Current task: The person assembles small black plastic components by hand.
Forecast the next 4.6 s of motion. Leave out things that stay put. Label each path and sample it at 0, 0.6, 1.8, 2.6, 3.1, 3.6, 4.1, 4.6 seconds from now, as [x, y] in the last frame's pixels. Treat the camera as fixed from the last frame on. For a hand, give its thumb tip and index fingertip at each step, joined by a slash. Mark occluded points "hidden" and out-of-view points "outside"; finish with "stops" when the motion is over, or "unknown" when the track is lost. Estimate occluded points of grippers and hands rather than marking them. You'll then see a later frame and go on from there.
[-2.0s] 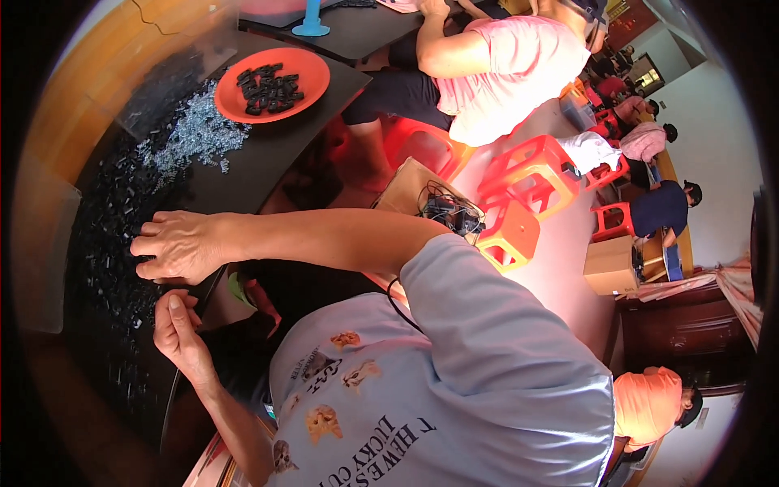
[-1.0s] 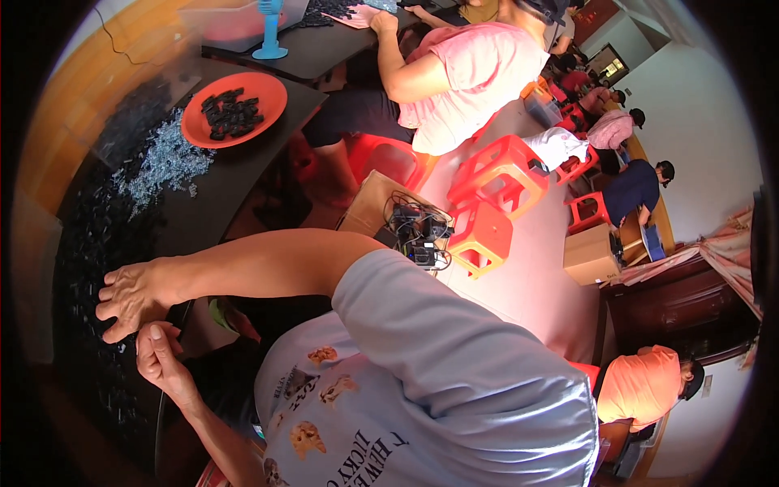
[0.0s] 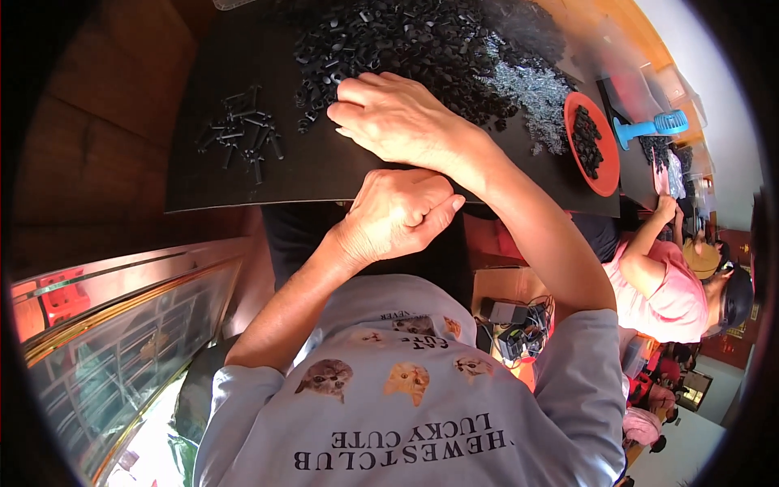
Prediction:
black plastic cord-lock housing: hidden [446, 127] [426, 162] [428, 169] [430, 169] [426, 170] [424, 166] [404, 163]
left hand: [455, 200]/[427, 209] [437, 169]/[440, 168] [429, 162]/[423, 182] [427, 175]/[421, 187] [430, 173]/[423, 190] [429, 174]/[419, 188] [426, 171]/[421, 185] [406, 164]/[402, 183]
right hand: [354, 125]/[349, 115] [445, 137]/[443, 121] [538, 141]/[538, 138] [535, 134]/[535, 135] [528, 122]/[526, 119] [531, 125]/[533, 121] [521, 119]/[525, 114] [514, 109]/[518, 100]

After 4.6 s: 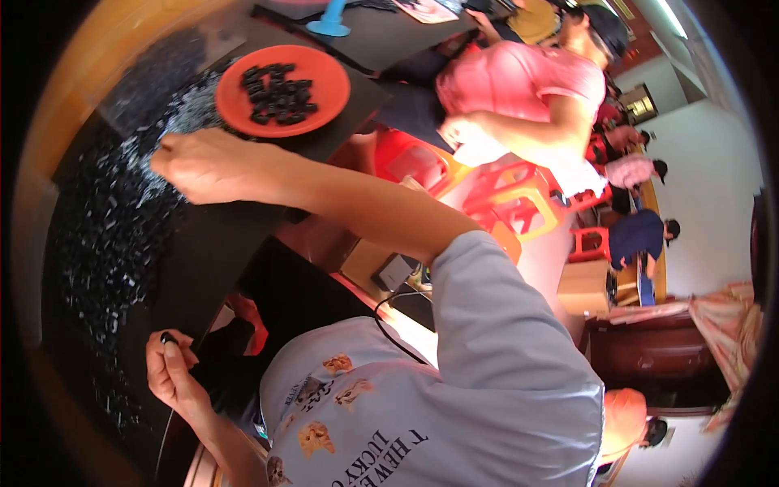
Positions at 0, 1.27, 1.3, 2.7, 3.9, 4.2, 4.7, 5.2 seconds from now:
black plastic cord-lock housing: [167, 338] hidden hidden hidden [182, 343] [179, 341] stops
left hand: [166, 341]/[182, 346] [135, 361]/[147, 343] [134, 363]/[146, 345] [144, 368]/[167, 360] [182, 348]/[186, 350] [180, 347]/[182, 347] stops
right hand: [181, 178]/[176, 167] [149, 364]/[156, 347] [152, 363]/[159, 347] [157, 370]/[167, 366] [163, 243]/[158, 245] [169, 252]/[156, 256] [164, 268]/[153, 266] [152, 274]/[139, 276]

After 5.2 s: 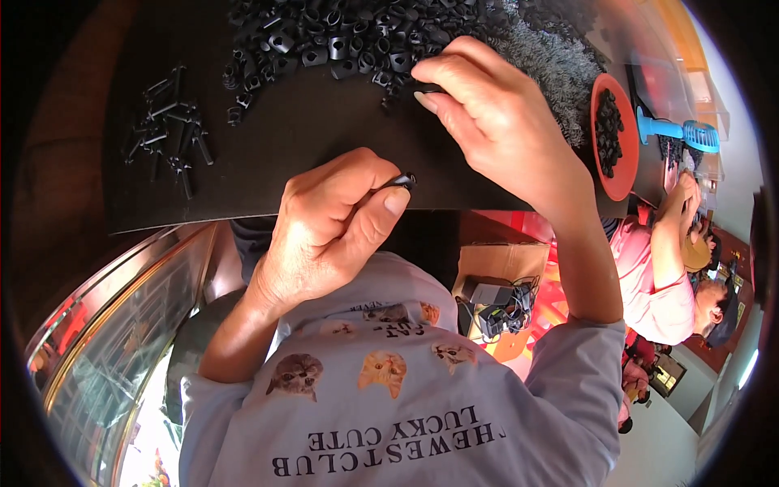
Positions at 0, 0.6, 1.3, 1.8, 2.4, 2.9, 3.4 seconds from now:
black plastic cord-lock housing: [400, 183] [399, 175] [400, 171] [405, 172] [399, 175] [393, 167] [402, 154]
small black plastic plunger: [425, 88] [419, 133] [414, 165] [421, 170] [412, 175] [403, 165] [414, 145]
left hand: [403, 193]/[393, 190] [392, 184]/[392, 192] [397, 181]/[397, 191] [400, 177]/[399, 180] [404, 182]/[398, 193] [402, 178]/[396, 187] [397, 159]/[403, 178]
right hand: [436, 97]/[431, 81] [430, 124]/[424, 114] [426, 167]/[423, 159] [438, 169]/[432, 160] [425, 177]/[419, 173] [419, 175]/[413, 167] [390, 195]/[422, 150]

